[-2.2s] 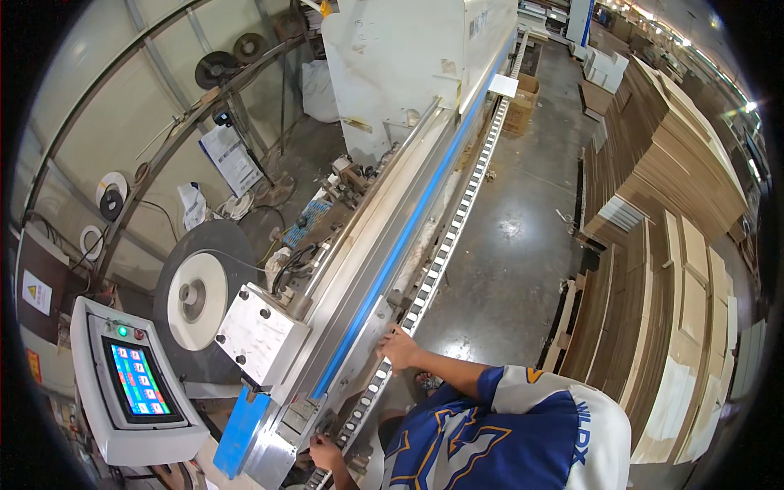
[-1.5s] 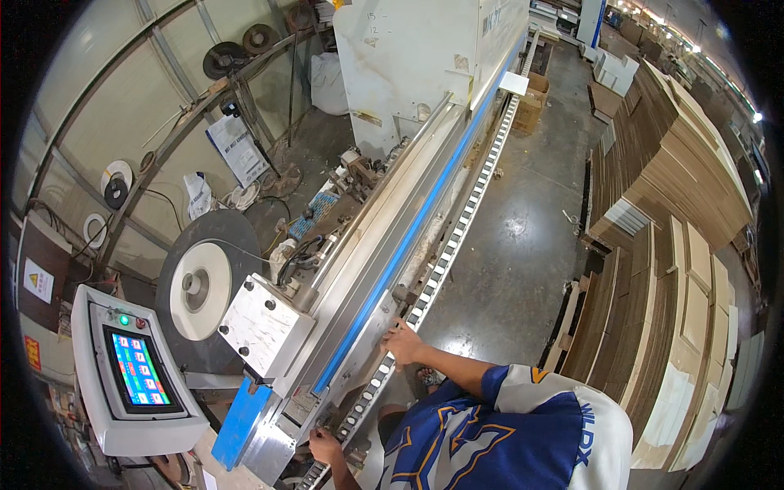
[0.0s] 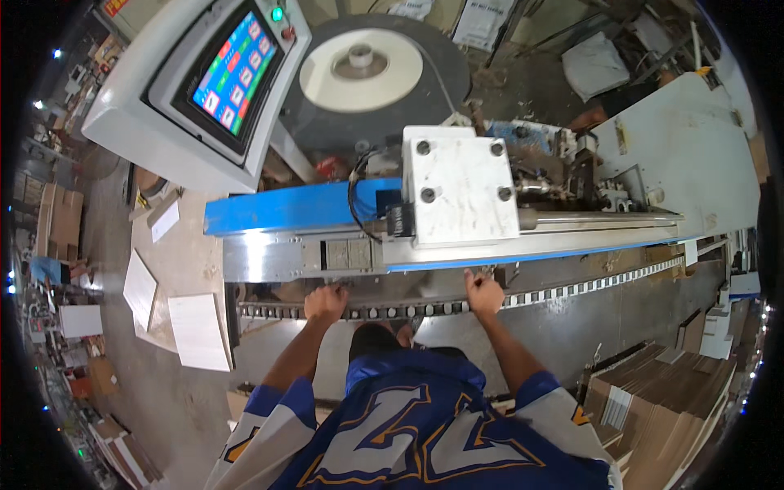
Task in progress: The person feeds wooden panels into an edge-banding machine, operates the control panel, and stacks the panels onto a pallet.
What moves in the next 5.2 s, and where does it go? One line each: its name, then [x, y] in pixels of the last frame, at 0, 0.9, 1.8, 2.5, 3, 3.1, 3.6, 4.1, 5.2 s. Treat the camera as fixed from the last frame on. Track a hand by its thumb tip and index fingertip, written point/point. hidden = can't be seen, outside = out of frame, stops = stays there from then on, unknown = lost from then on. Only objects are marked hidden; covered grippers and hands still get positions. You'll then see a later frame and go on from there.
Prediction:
left hand: [345, 288]/[338, 289] [342, 292]/[337, 297] [343, 290]/[335, 294] [340, 288]/[333, 290] [338, 284]/[332, 283] [338, 284]/[332, 283] [338, 283]/[331, 281] [344, 285]/[336, 287] [357, 274]/[354, 272]
right hand: [464, 270]/[472, 283] [468, 287]/[487, 277] [465, 271]/[478, 284] [468, 272]/[475, 283] [465, 271]/[472, 279] [466, 270]/[472, 278] [466, 269]/[472, 276] [469, 269]/[477, 278] [459, 330]/[465, 328]

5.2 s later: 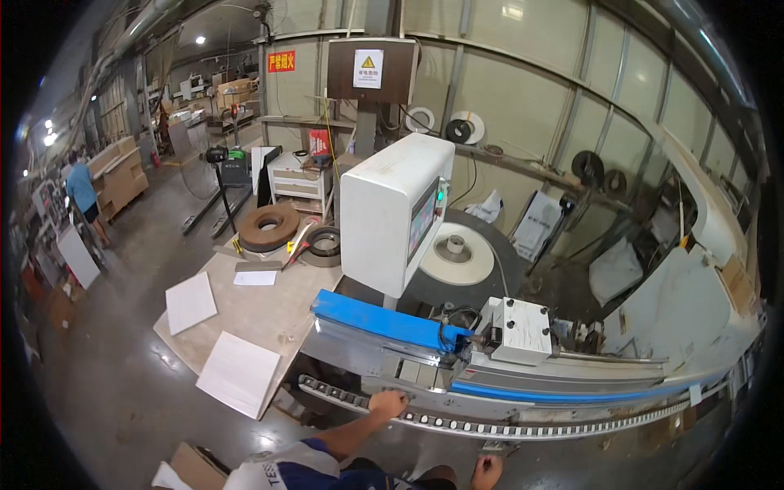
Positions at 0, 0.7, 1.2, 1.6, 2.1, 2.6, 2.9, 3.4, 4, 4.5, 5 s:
left hand: [405, 396]/[400, 396] [372, 441]/[369, 444] [396, 411]/[379, 387] [395, 416]/[377, 389] [391, 408]/[374, 394] [373, 388]/[366, 391] [380, 391]/[370, 390] [375, 389]/[366, 391] stops
right hand: [478, 454]/[482, 455] [446, 425]/[462, 411] [468, 416]/[483, 408] [451, 412]/[460, 403] [445, 425]/[454, 412] [439, 429]/[457, 413] [442, 432]/[460, 419] [439, 432]/[456, 417] stops

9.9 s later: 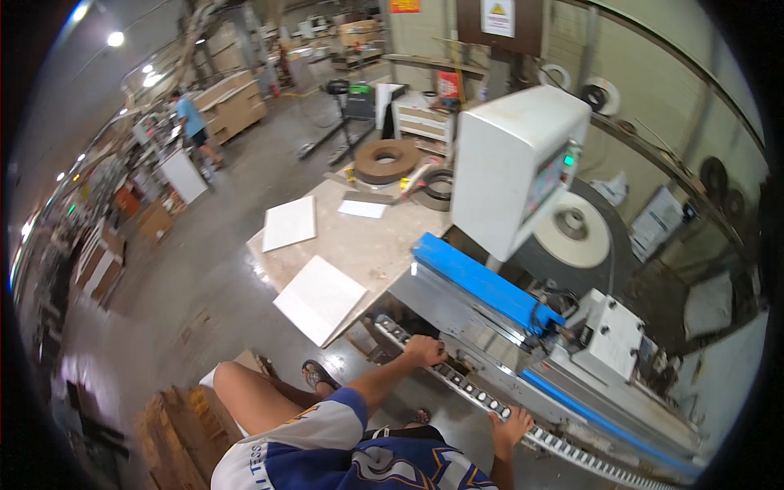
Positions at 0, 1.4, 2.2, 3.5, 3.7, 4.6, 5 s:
right hand: [486, 411]/[508, 402] [434, 450]/[432, 444] [443, 460]/[446, 470] [458, 458]/[454, 464] [451, 459]/[447, 466] [449, 465]/[445, 470] [448, 455]/[446, 463]

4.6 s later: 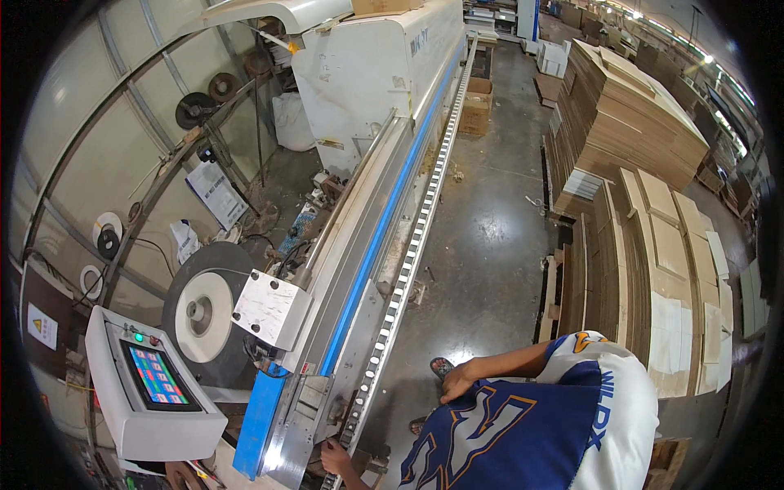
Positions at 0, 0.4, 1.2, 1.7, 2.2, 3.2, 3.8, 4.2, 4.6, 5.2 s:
left hand: [330, 436]/[327, 440] [329, 437]/[327, 441] [330, 438]/[327, 442] [329, 437]/[326, 443] [329, 444]/[328, 446] [333, 441]/[333, 444] [331, 451]/[325, 452] outside outside outside
right hand: [439, 400]/[451, 393] [434, 397]/[446, 388] [441, 387]/[447, 382] [393, 359]/[375, 345] [389, 364]/[371, 349] [391, 360]/[377, 344] [397, 340]/[378, 322] [404, 329]/[384, 307] [400, 327]/[380, 311] [402, 333]/[384, 309]

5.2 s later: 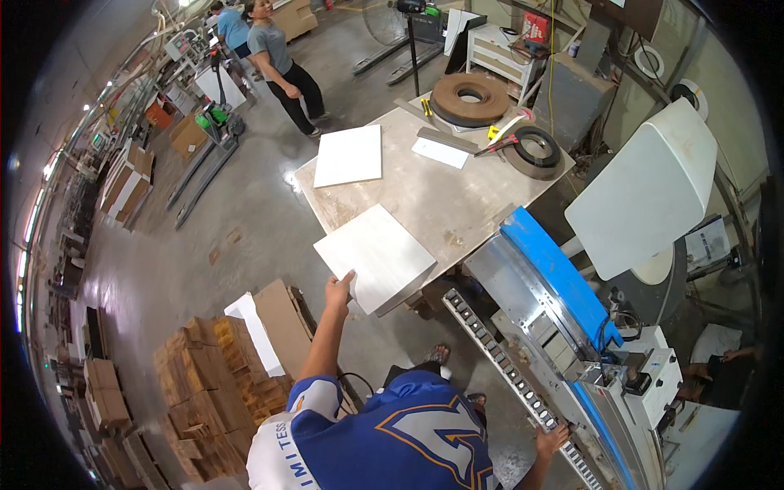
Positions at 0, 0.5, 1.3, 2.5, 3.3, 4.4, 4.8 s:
square white wooden panel: [374, 257] [382, 260] [453, 291] [490, 328] [511, 325] stops
left hand: [352, 269]/[347, 272] [365, 278]/[366, 273] [418, 318]/[427, 304] [470, 346]/[474, 344] [490, 346]/[489, 356] [481, 341]/[475, 344] [479, 339]/[474, 344]
right hand: [535, 425]/[563, 419] [535, 424]/[564, 418] [532, 417]/[560, 415] [534, 416]/[561, 414] [532, 415]/[559, 415] stops

